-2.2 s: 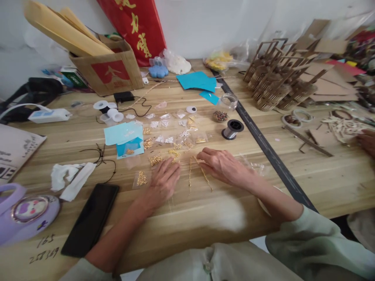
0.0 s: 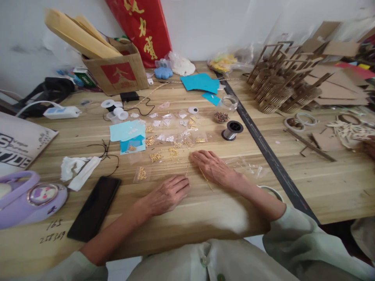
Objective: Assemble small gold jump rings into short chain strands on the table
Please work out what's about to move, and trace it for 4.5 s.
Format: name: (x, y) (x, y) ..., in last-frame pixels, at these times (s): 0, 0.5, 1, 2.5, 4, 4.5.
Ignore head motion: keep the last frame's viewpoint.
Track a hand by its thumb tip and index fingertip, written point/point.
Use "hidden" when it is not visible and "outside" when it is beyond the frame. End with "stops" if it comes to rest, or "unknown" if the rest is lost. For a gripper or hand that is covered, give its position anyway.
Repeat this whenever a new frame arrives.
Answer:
left hand: (186, 194)/(192, 188) (186, 216)/(191, 197) (186, 214)/(192, 194) (184, 211)/(187, 191) (181, 198)/(185, 195) (197, 203)/(200, 200)
right hand: (203, 165)/(191, 159) (218, 201)/(208, 189) (221, 211)/(214, 197) (201, 177)/(191, 160) (214, 190)/(213, 193) (212, 192)/(212, 195)

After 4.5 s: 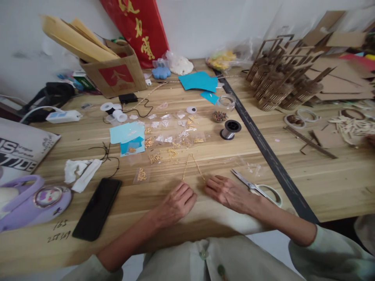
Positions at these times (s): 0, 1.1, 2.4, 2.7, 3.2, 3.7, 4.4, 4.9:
left hand: (194, 203)/(197, 199) (202, 200)/(207, 184) (202, 198)/(206, 181) (203, 199)/(206, 181) (196, 194)/(200, 183) (175, 169)/(175, 173) (176, 167)/(177, 170) (167, 163)/(168, 165)
right hand: (210, 192)/(210, 194) (214, 206)/(206, 195) (212, 209)/(206, 194) (210, 207)/(203, 197) (198, 180)/(195, 181) (200, 170)/(202, 174) (201, 164)/(205, 172) (201, 160)/(204, 169)

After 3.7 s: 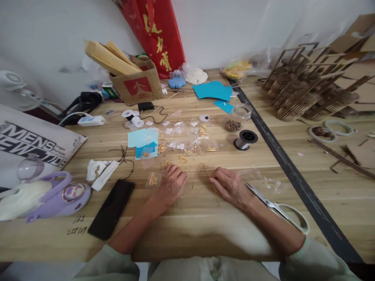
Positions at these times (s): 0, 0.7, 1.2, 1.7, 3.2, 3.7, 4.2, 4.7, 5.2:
left hand: (187, 176)/(186, 181) (187, 175)/(188, 178) (179, 170)/(180, 172) (193, 186)/(185, 189) (191, 188)/(183, 191) (191, 187)/(183, 192) (192, 188)/(184, 192) (201, 205)/(188, 208) (176, 169)/(177, 173)
right hand: (212, 180)/(214, 185) (213, 175)/(218, 184) (214, 170)/(216, 179) (212, 167)/(215, 173) stops

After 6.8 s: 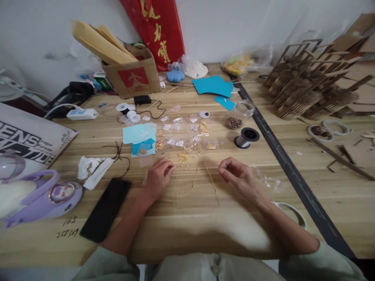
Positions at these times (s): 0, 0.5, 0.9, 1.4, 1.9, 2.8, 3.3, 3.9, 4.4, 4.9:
left hand: (173, 167)/(174, 169) (171, 165)/(171, 166) (171, 166)/(171, 167) (174, 167)/(173, 166) (182, 175)/(180, 172) (187, 175)/(186, 174) (188, 171)/(186, 169) (189, 174)/(186, 173) stops

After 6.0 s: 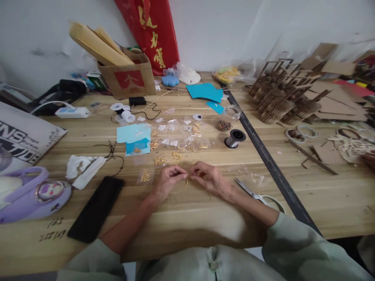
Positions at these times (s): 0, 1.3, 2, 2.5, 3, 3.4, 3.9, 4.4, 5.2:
right hand: (192, 178)/(190, 176) (192, 171)/(193, 174) (192, 170)/(193, 173) (191, 170)/(193, 173) (196, 170)/(195, 171) (197, 168)/(196, 170) (195, 171)/(193, 173) (192, 175)/(193, 178) (192, 176)/(192, 178)

